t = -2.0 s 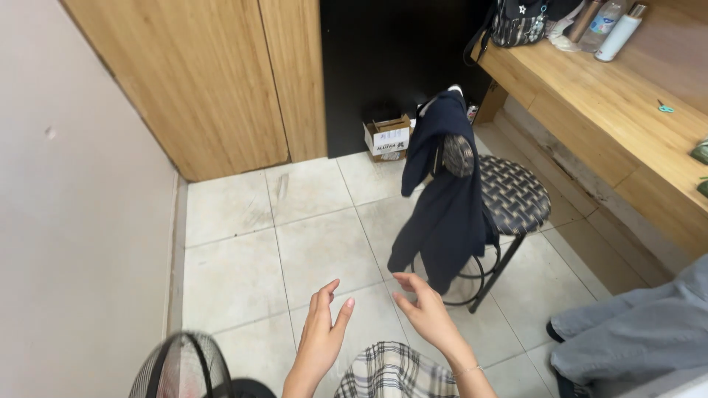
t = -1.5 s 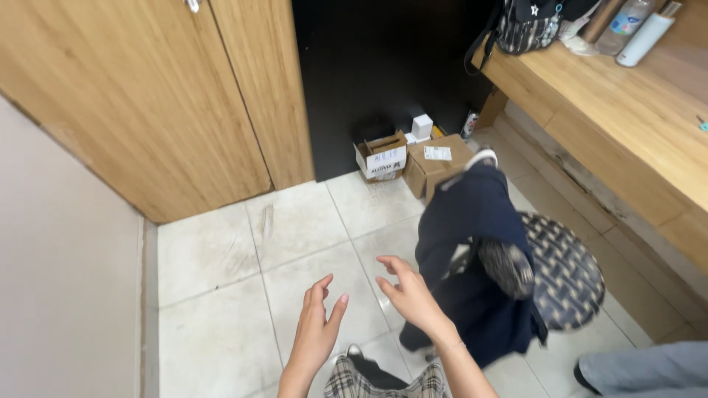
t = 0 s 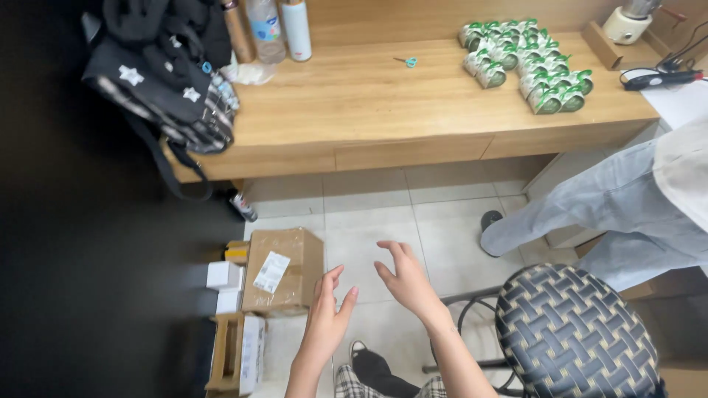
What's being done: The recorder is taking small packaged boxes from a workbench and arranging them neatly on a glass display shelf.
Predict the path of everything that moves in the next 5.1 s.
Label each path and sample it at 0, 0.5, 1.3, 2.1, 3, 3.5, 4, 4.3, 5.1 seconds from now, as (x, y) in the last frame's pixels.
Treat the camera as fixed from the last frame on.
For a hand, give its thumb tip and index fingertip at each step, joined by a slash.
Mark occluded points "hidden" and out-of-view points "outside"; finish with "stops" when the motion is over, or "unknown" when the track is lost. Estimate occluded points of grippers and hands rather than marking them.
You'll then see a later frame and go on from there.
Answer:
small green and white gift box with ribbon: (491, 75) (491, 75) (491, 75) (486, 78) (457, 64) (394, 73) (308, 145) (266, 206) outside
left hand: (356, 289)/(341, 268) (379, 183)/(368, 165) (426, 87)/(426, 80) (453, 69)/(447, 70) (463, 57)/(438, 58) (398, 65)/(375, 71) (316, 134)/(287, 151) (274, 196)/(250, 225) outside
right hand: (377, 265)/(380, 243) (406, 179)/(409, 167) (467, 100)/(473, 96) (493, 73)/(492, 69) (459, 38)/(455, 44) (404, 34)/(390, 46) (314, 122)/(290, 133) (263, 182)/(240, 205) outside

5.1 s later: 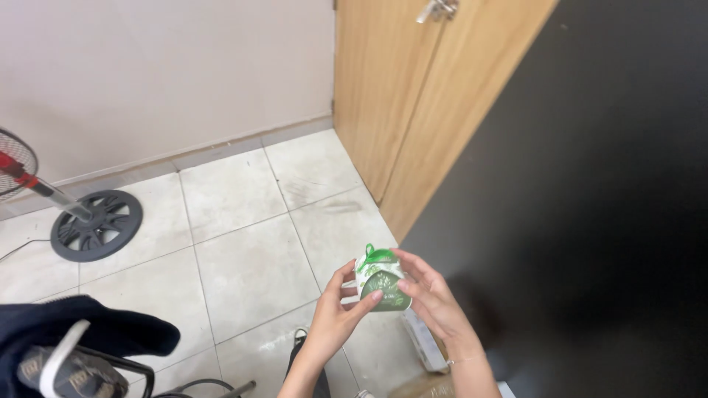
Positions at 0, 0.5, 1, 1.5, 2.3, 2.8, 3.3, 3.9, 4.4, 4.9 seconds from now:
small green and white gift box with ribbon: (382, 282) (288, 140) (157, 79) outside outside outside outside outside hidden hidden
left hand: (378, 295)/(357, 262) (289, 150)/(276, 135) (168, 95)/(146, 95) (28, 115)/(0, 135) outside outside outside outside unknown
right hand: (399, 282)/(391, 253) (319, 142)/(319, 132) (187, 81)/(184, 77) (27, 97)/(20, 105) outside outside outside outside unknown

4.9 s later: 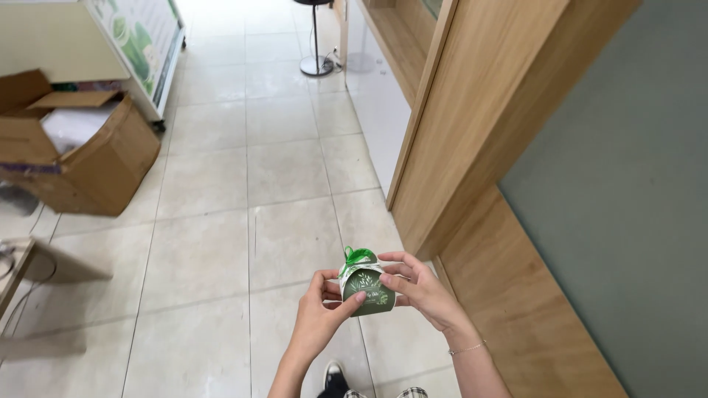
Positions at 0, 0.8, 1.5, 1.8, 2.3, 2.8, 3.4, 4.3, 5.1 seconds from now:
small green and white gift box with ribbon: (366, 285) (371, 66) outside outside outside outside outside outside hidden
left hand: (362, 295)/(344, 276) (367, 85)/(358, 78) (390, 23)/(393, 15) (406, 7)/(414, 2) (432, 8)/(439, 5) (435, 6)/(442, 4) (424, 9)/(436, 2) (423, 4)/(420, 2) (359, 95)/(370, 100)
right hand: (385, 274)/(379, 259) (380, 90)/(383, 73) (395, 26)/(410, 13) (408, 12)/(429, 2) (434, 12)/(458, 0) (435, 13)/(460, 2) (430, 14)/(465, 2) (397, 38)/(411, 39) (343, 101)/(350, 111)

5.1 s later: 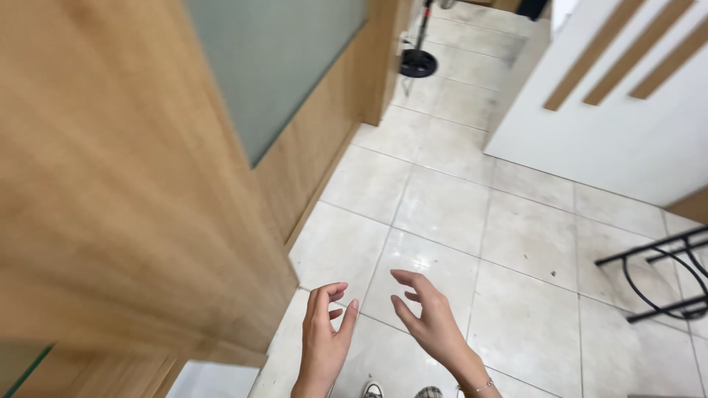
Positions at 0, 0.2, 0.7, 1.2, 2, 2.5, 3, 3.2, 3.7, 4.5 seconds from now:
left hand: (357, 304)/(346, 289) (402, 269)/(394, 257) (461, 163)/(456, 158) (486, 80)/(482, 76) outside outside outside outside outside outside
right hand: (393, 298)/(392, 274) (446, 263)/(446, 242) (493, 170)/(496, 163) (517, 83)/(521, 79) outside outside outside outside outside outside

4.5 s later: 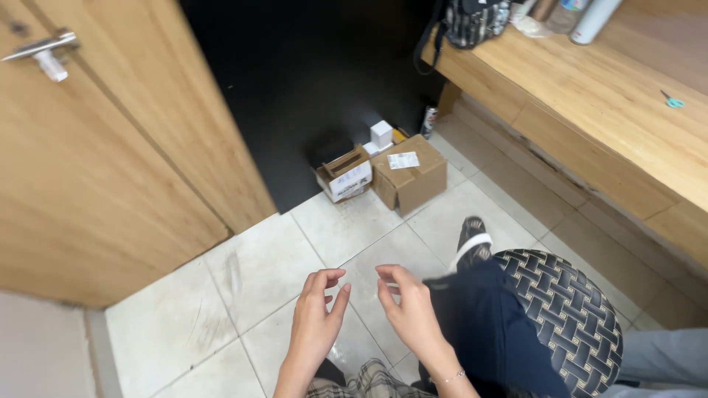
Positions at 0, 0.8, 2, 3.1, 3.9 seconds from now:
left hand: (348, 285)/(343, 274) (438, 121)/(441, 115) (631, 76)/(637, 71) (680, 68)/(677, 71) (690, 69)/(686, 72)
right hand: (380, 283)/(379, 269) (457, 143)/(476, 135) (633, 96)/(644, 95) (701, 96)/(706, 93) outside

